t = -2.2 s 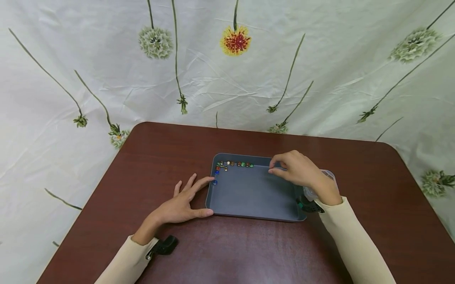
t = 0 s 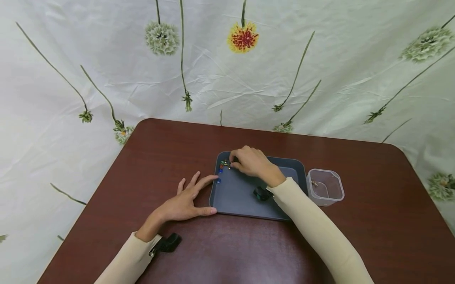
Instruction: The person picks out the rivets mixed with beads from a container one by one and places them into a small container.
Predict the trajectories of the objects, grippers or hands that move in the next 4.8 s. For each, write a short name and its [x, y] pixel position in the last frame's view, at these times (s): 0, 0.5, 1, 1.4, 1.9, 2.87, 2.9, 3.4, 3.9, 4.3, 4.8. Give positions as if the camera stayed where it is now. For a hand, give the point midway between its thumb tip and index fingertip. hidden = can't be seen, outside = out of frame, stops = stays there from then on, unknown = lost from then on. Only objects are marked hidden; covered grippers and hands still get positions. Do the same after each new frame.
small metal rivet: [230, 167] [230, 167] [229, 167] [229, 166] [230, 168] [231, 170] [232, 170] [237, 168] [248, 167] [259, 167] [277, 166]
right hand: [221, 164] [220, 165] [219, 165] [220, 167] [219, 169] [222, 171] [222, 171] [227, 168] [238, 167] [248, 169] [266, 169]

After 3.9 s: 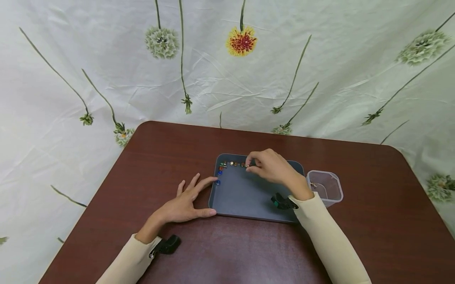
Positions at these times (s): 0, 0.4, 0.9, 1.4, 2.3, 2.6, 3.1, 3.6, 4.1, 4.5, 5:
small metal rivet: [247, 168] [258, 168] [276, 167] [285, 169] [301, 167] [311, 166] [318, 168] [319, 167] [320, 168] [320, 168] hidden
right hand: [237, 168] [248, 170] [265, 170] [275, 172] [290, 171] [301, 170] [308, 170] stops

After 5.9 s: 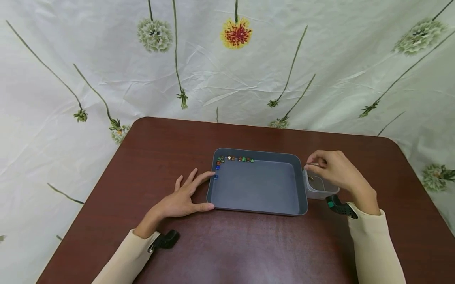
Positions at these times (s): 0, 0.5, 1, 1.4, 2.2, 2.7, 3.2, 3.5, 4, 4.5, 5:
right hand: [297, 167] [292, 169] [285, 169] [277, 169] [260, 170] [249, 170] [238, 167] [232, 164] [223, 163] [217, 163] [214, 161]

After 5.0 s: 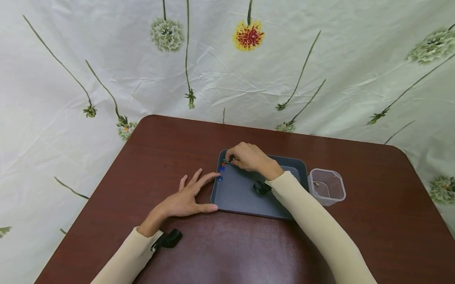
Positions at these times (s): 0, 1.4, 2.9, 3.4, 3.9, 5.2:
small metal rivet: [227, 162] [230, 163] [247, 163] [253, 164] [268, 166] [309, 172]
right hand: [220, 162] [222, 163] [238, 163] [244, 165] [259, 167] [299, 174]

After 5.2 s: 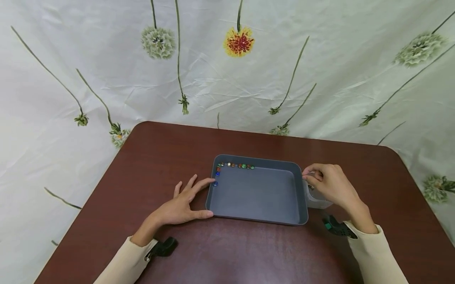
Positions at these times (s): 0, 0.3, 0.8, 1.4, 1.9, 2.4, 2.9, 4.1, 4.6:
small metal rivet: [303, 175] [308, 175] [312, 175] [315, 175] [316, 174] [316, 174] hidden hidden hidden
right hand: [293, 177] [298, 177] [302, 178] [305, 177] [307, 176] [307, 176] [302, 178] [272, 183] [259, 176]

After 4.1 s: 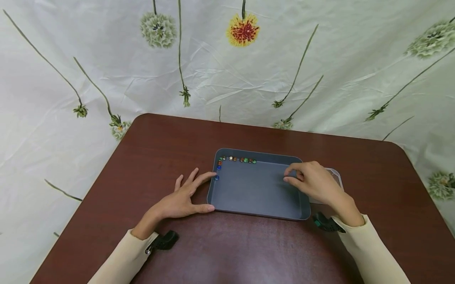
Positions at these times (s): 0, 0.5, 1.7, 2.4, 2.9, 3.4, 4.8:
right hand: [275, 178] [262, 171] [228, 157] [219, 159] [219, 159] [220, 159] [223, 162]

